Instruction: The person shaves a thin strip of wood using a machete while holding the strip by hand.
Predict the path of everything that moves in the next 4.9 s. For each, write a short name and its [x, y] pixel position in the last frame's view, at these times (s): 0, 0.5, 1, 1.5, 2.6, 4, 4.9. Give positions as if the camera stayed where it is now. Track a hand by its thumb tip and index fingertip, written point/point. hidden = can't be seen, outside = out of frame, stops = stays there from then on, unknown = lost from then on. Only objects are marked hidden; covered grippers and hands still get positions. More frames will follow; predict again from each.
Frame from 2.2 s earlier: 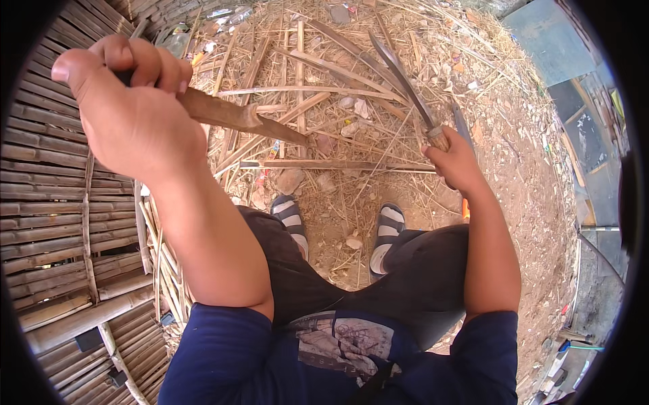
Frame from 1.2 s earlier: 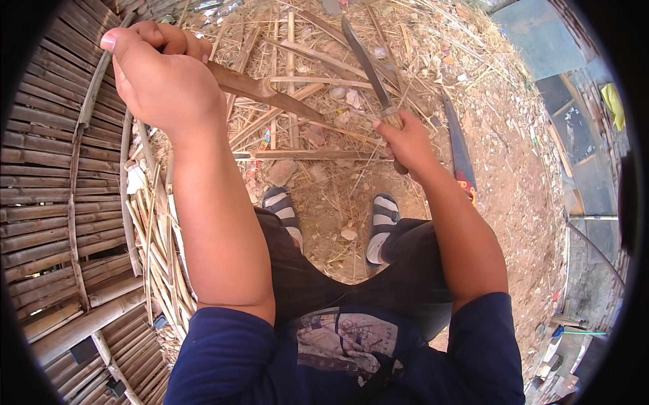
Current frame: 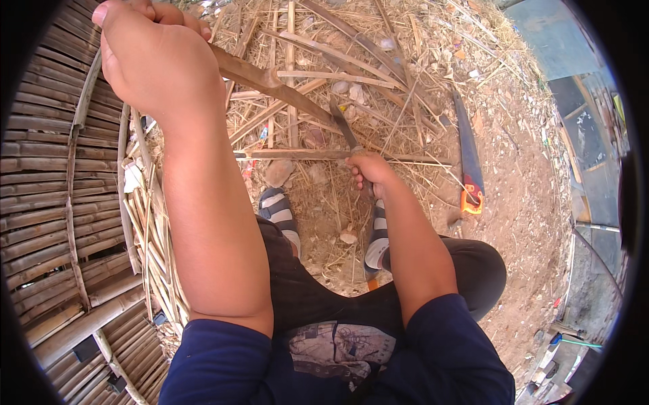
thin brown bamboo strip: [269, 82] [260, 83] [262, 88] [250, 94] [244, 102] [229, 103] [230, 105]
machete with wooden handle: [346, 132] [368, 65] [358, 150] [340, 108] [303, 114] [248, 113] [240, 113]
left hand: [114, 10]/[151, 13] [106, 22]/[135, 22] [105, 35]/[140, 40] [94, 55]/[124, 52] [87, 84]/[111, 83] [84, 93]/[107, 89] [83, 95]/[106, 84]
right hand: [348, 161]/[352, 166] [353, 114]/[366, 104] [357, 184]/[361, 181] [337, 158]/[348, 149] [305, 164]/[316, 150] [275, 178]/[285, 161] [274, 175]/[283, 157]

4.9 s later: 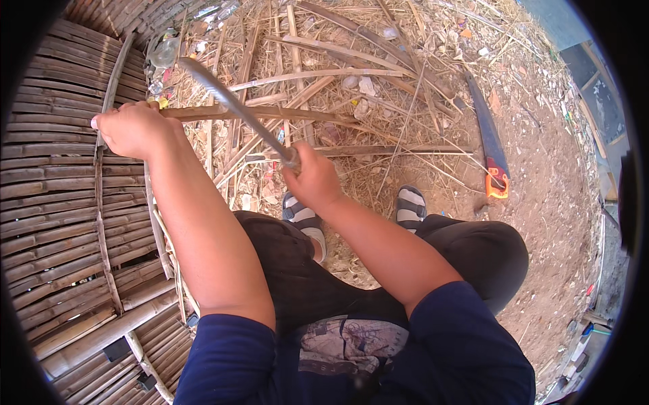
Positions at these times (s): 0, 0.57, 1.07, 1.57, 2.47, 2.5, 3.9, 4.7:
machete with wooden handle: [248, 118] [255, 116] [290, 121] [295, 122] [290, 121] [293, 122] [304, 129] [256, 109]
left hand: [99, 120]/[118, 109] [95, 126]/[120, 115] [94, 135]/[119, 117] [96, 134]/[121, 113] [94, 139]/[119, 122] [94, 137]/[119, 122] [101, 121]/[121, 107] [106, 114]/[115, 111]
right hand: [287, 173]/[294, 155] [289, 169]/[298, 153] [317, 177]/[326, 167] [313, 173]/[325, 160] [317, 174]/[326, 160] [316, 173]/[325, 160] [326, 177]/[333, 163] [293, 166]/[298, 150]

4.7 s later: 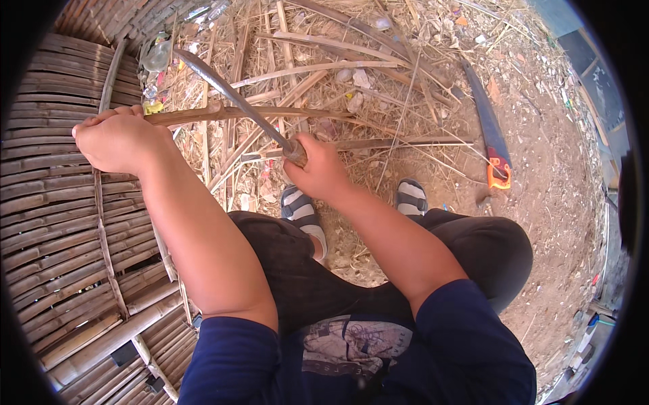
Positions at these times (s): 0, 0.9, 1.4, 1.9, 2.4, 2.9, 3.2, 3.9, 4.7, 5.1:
machete with wooden handle: [246, 108] [315, 120] [292, 115] [361, 137] [282, 100] [313, 112] [239, 130] [326, 116] [343, 129] [319, 118]
left hand: [94, 127]/[103, 123] [103, 115]/[111, 110] [99, 119]/[107, 112] [103, 122]/[105, 121] [100, 117]/[105, 114] [105, 115]/[108, 113] [101, 120]/[106, 119] [102, 114]/[106, 114] stops
right hand: [287, 164]/[292, 148] [332, 166]/[339, 151] [312, 163]/[316, 149] [365, 178]/[375, 171] [309, 151]/[317, 136] [325, 165]/[334, 153] [290, 165]/[295, 147] [321, 164]/[326, 160] [339, 169]/[347, 163] [334, 164]/[343, 154]

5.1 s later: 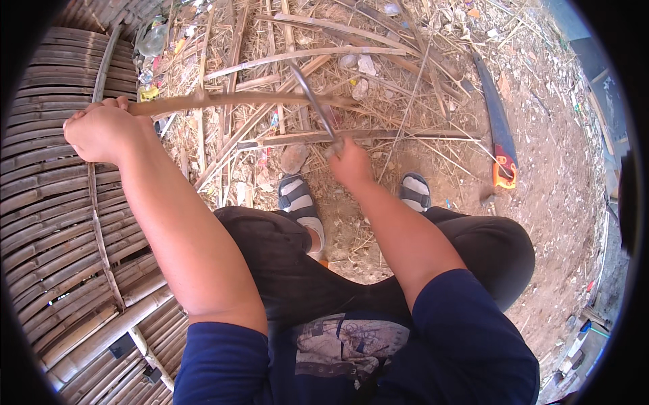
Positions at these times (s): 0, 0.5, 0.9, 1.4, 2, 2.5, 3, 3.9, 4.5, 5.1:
thin brown bamboo strip: [215, 99] [213, 98] [209, 103] [185, 114] [220, 91] [194, 113] [164, 143] [165, 135] [117, 170] [125, 202]
machete with wooden handle: [316, 105] [297, 104] [330, 111] [298, 105] [337, 114] [303, 133] [295, 106] [307, 136] [221, 39] [193, 162]
left hand: [85, 119]/[86, 114] [84, 120]/[84, 118] [86, 129]/[89, 125] [37, 162]/[36, 161] [76, 99]/[80, 95] unknown
right hand: [332, 155]/[342, 144] [319, 155]/[326, 141] [346, 158]/[353, 149] [313, 161]/[318, 147] [344, 158]/[354, 147] [320, 180]/[326, 169] [308, 165]/[315, 147] [321, 181]/[322, 180] [255, 138]/[269, 112] [244, 219]/[273, 196]

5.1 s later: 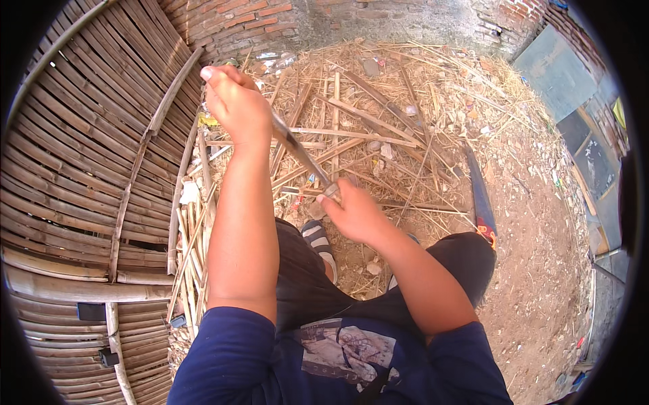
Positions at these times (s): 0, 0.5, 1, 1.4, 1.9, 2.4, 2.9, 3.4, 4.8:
thin brown bamboo strip: [284, 142] [293, 135] [296, 129] [308, 134] [312, 134] [303, 133] [298, 133] [314, 135] [302, 134]
machete with wooden handle: [302, 155] [335, 104] [321, 137] [377, 96] [349, 104] [320, 132] [312, 145] [327, 128] [317, 147]
left hand: [197, 71]/[233, 79] [211, 60]/[245, 72] [233, 51]/[252, 63] [233, 44]/[268, 60] [236, 46]/[272, 62] [222, 50]/[256, 65] [221, 53]/[256, 66] [238, 39]/[271, 60] [224, 50]/[262, 69]
right hand: [322, 195]/[337, 192] [334, 188]/[345, 168] [345, 192]/[346, 182] [380, 158]/[375, 159] [369, 159]/[364, 171] [345, 173]/[351, 180] [336, 184]/[349, 185] [356, 171]/[361, 176] [336, 183]/[340, 190]

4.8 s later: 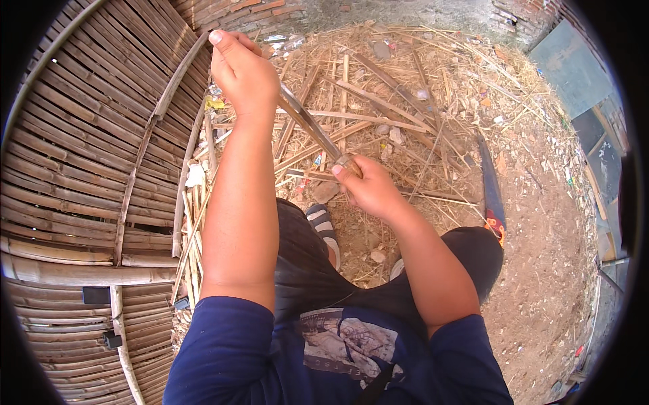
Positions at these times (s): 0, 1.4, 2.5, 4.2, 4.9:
machete with wooden handle: [314, 129] [306, 131] [321, 100] [318, 126] [336, 86]
left hand: [210, 33]/[252, 49] [202, 45]/[244, 58] [204, 44]/[244, 62] [216, 39]/[255, 55] [227, 32]/[258, 56]
right hand: [334, 167]/[340, 175] [326, 164]/[343, 174] [347, 147]/[344, 165] [348, 155]/[355, 170] [363, 144]/[359, 164]

